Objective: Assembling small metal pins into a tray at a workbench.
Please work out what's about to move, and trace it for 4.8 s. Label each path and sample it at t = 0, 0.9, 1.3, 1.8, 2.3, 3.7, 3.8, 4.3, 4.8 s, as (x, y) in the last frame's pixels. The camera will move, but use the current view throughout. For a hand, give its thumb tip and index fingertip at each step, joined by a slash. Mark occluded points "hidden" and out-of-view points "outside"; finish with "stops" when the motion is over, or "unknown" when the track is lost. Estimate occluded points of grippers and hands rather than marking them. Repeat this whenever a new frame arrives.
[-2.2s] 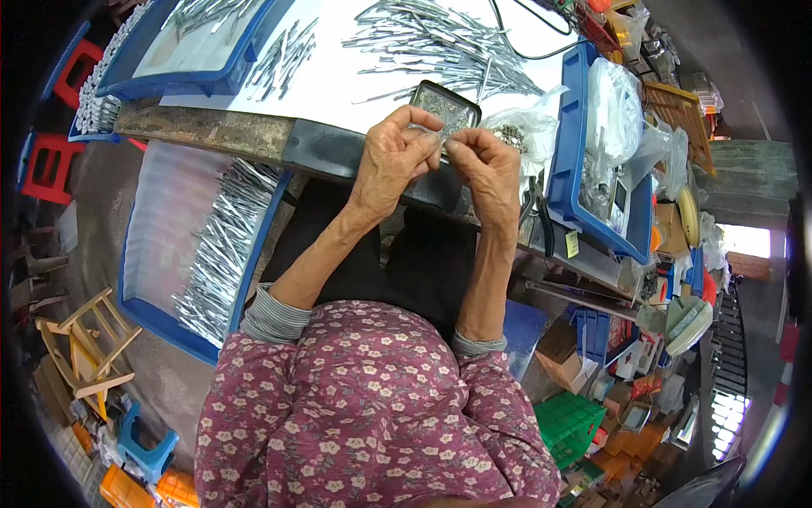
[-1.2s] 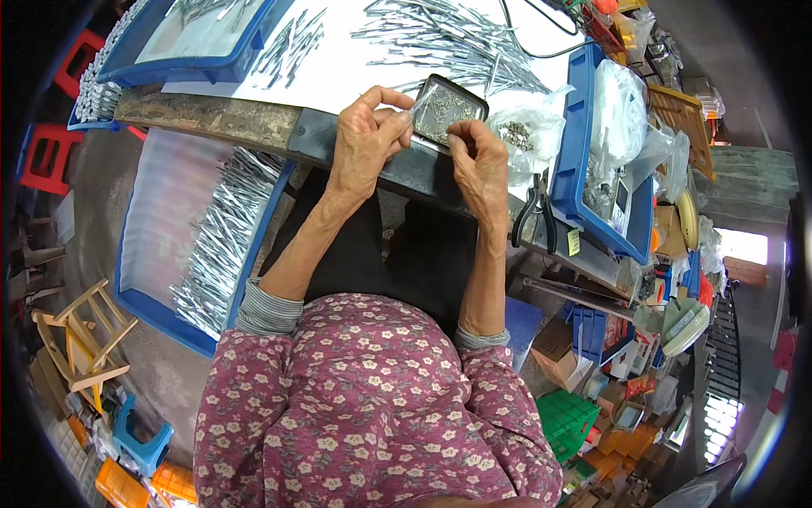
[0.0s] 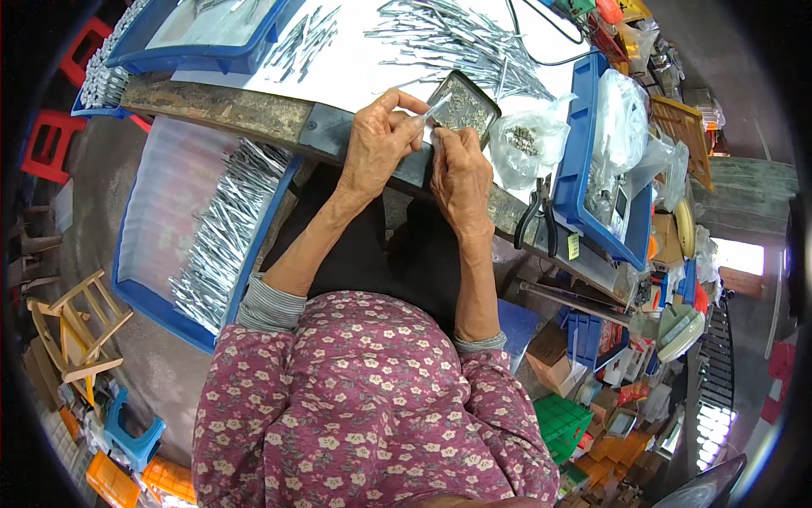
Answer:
thin silver metal rod: (434, 108) (435, 111) (436, 110) (446, 117) (456, 127) (456, 122) (454, 121) (451, 117) (447, 116)
left hand: (421, 122)/(427, 118) (425, 122)/(429, 115) (423, 124)/(429, 120) (431, 131)/(437, 123) (443, 136)/(449, 131) (434, 134)/(442, 129) (433, 133)/(442, 126) (433, 130)/(440, 123) (432, 126)/(437, 121)
right hand: (441, 143)/(440, 135) (428, 144)/(436, 125) (431, 147)/(434, 142) (447, 137)/(449, 137) (458, 138)/(465, 132) (459, 131)/(477, 114) (458, 131)/(476, 112) (456, 128)/(465, 110) (456, 124)/(453, 114)

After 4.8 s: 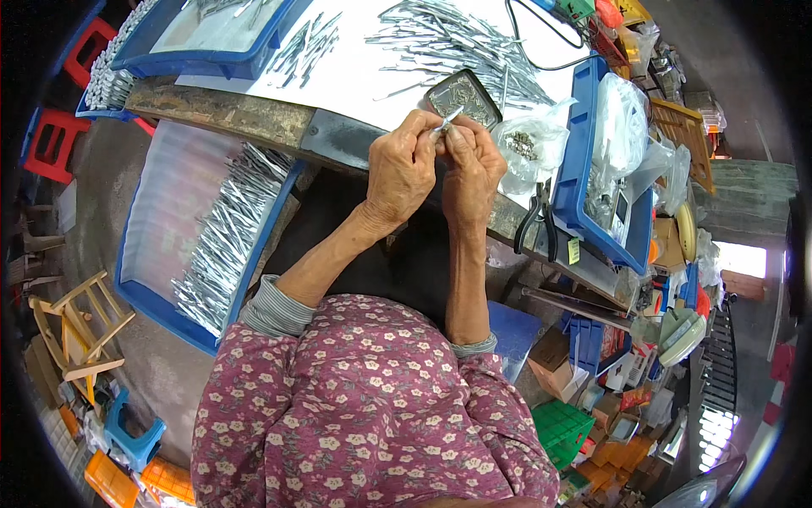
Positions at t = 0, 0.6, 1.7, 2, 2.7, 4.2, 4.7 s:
small rectangular metal tray of pins: (463, 102) (463, 102) (463, 102) (463, 102) (463, 102) (450, 124) (451, 123)
thin silver metal rod: (447, 122) (450, 122) (448, 125) (448, 124) (445, 122) (348, 55) (328, 41)
left hand: (432, 132)/(436, 126) (436, 133)/(439, 131) (435, 135)/(441, 133) (433, 133)/(439, 131) (429, 135)/(435, 133) (335, 71)/(337, 61) (313, 55)/(324, 42)
right hand: (455, 129)/(452, 119) (452, 127)/(455, 119) (461, 119)/(448, 112) (462, 121)/(448, 112) (447, 121)/(461, 106) (446, 164)/(442, 158) (452, 167)/(448, 158)

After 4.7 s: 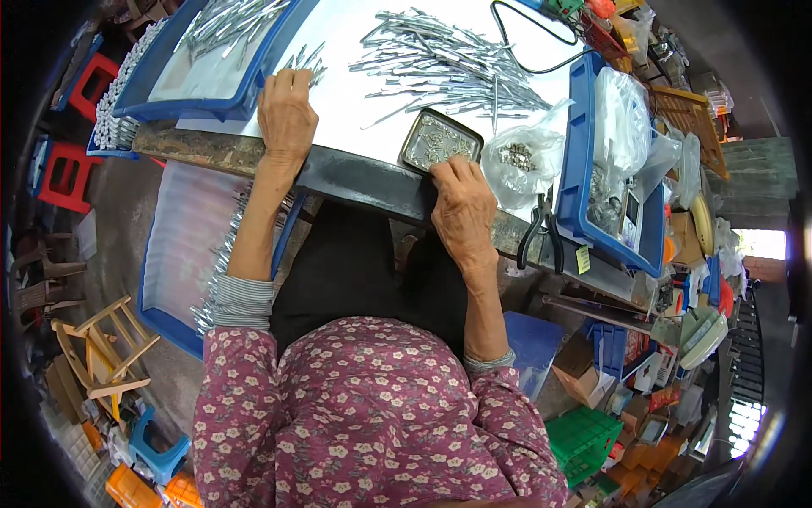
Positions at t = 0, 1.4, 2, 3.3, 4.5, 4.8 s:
thin silver metal rod: (390, 114) (401, 95) (400, 106) (430, 109) (457, 135) (457, 134)
left hand: (299, 90)/(309, 76) (371, 116)/(385, 90) (393, 112)/(391, 102) (413, 124)/(420, 114) (442, 147)/(446, 140) (441, 145)/(444, 140)
right hand: (446, 187)/(440, 179) (483, 168)/(482, 162) (452, 156)/(458, 154) (474, 135)/(468, 136) (460, 142)/(462, 139) (458, 144)/(461, 141)

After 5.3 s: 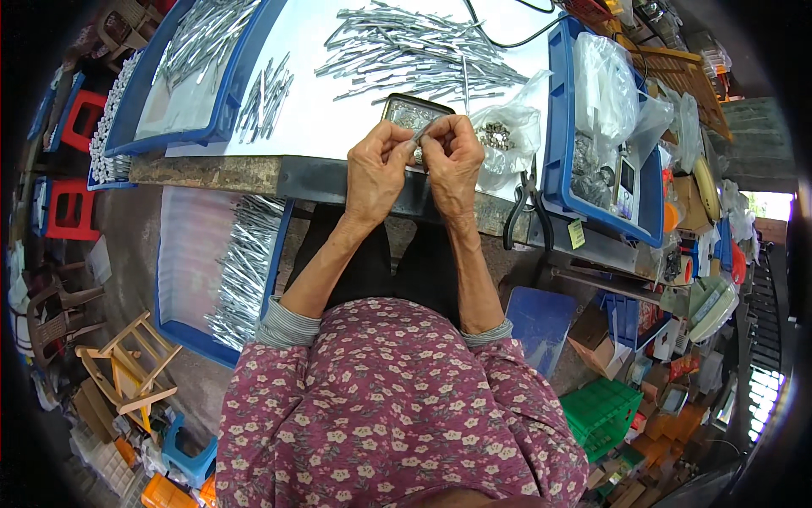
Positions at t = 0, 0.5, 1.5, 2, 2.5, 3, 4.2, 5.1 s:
thin silver metal rod: (420, 133) (423, 136) (408, 131) (410, 135) (407, 132) (411, 131) (403, 126) (410, 126)
left hand: (412, 144)/(413, 143) (409, 145)/(410, 141) (397, 142)/(401, 143) (403, 153)/(402, 148) (401, 145)/(402, 141) (402, 143)/(404, 136) (394, 139)/(397, 134) (394, 141)/(400, 134)
right hand: (424, 136)/(431, 134) (427, 140)/(436, 133) (496, 129)/(497, 120) (489, 139)/(496, 139) (505, 133)/(507, 131) (420, 143)/(424, 136) (411, 136)/(423, 120) (415, 136)/(427, 116)

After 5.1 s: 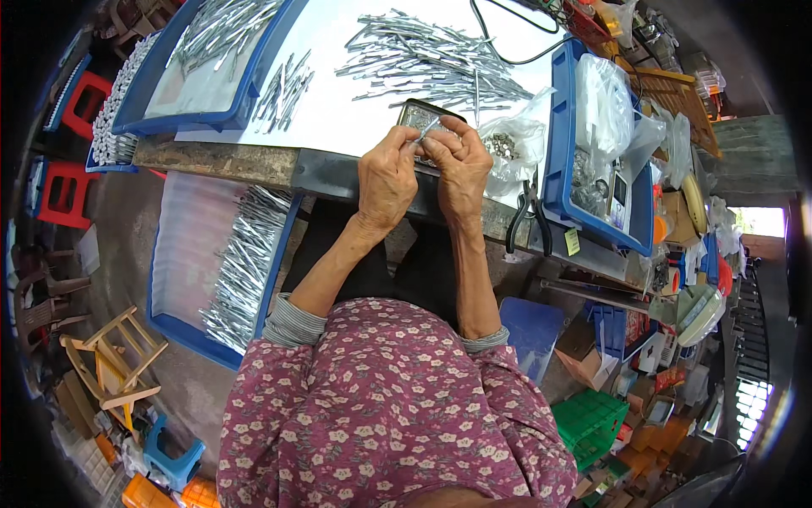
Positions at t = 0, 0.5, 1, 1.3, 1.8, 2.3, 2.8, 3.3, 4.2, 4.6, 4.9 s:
thin silver metal rod: (426, 130) (417, 124) (420, 123) (429, 129) (427, 131) (424, 131) (389, 107) (294, 78) hidden hidden hidden
left hand: (411, 143)/(417, 137) (402, 137)/(409, 129) (406, 136)/(411, 131) (414, 139)/(421, 137) (412, 140)/(418, 135) (415, 143)/(418, 138) (378, 122)/(385, 120) (277, 90)/(284, 77) (385, 95)/(386, 90) (367, 102)/(370, 92) (375, 100)/(376, 97)
right hand: (430, 140)/(442, 122) (419, 135)/(424, 122) (425, 131)/(423, 126) (441, 127)/(431, 123) (432, 129)/(426, 120) (428, 131)/(442, 115) (433, 130)/(434, 119) (436, 149)/(437, 140) (429, 149)/(435, 145) (434, 140)/(439, 141) (440, 132)/(442, 134)

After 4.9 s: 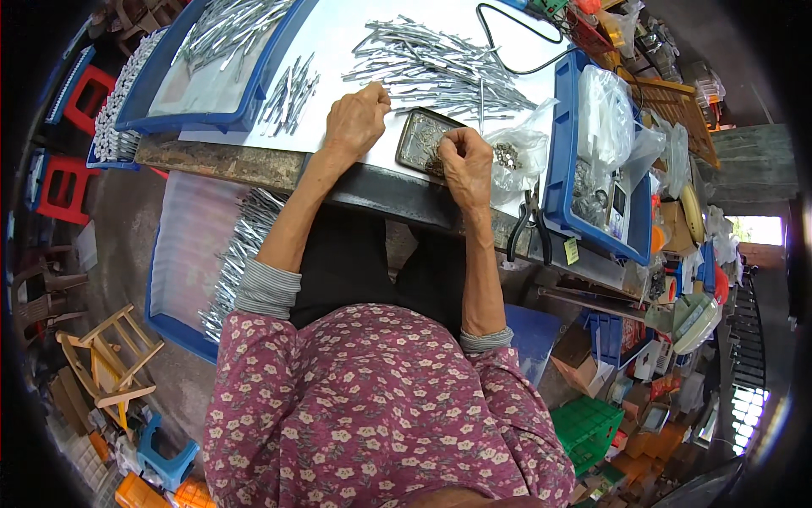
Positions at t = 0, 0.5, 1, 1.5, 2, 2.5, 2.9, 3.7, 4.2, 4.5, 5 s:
thin silver metal rod: (396, 110) (402, 118) (406, 140) (436, 134) (435, 137) (435, 142) (430, 142) (429, 144) (431, 142) (437, 144) (426, 132)
left hand: (381, 107)/(381, 104) (398, 108)/(396, 110) (414, 117)/(422, 123) (428, 146)/(435, 140) (428, 149)/(429, 146) (426, 151)/(427, 148) (426, 155)/(424, 149) (428, 155)/(423, 149) (424, 154)/(425, 151) (419, 152)/(421, 147) (418, 146)/(419, 144)
right hand: (445, 140)/(446, 143) (446, 141)/(444, 143) (445, 143)/(442, 145) (445, 146)/(441, 150) (438, 149)/(436, 153) (439, 150)/(436, 155) (437, 151)/(436, 154) (436, 148)/(431, 153) (437, 147)/(433, 151) (438, 149)/(434, 152) (485, 148)/(478, 145)

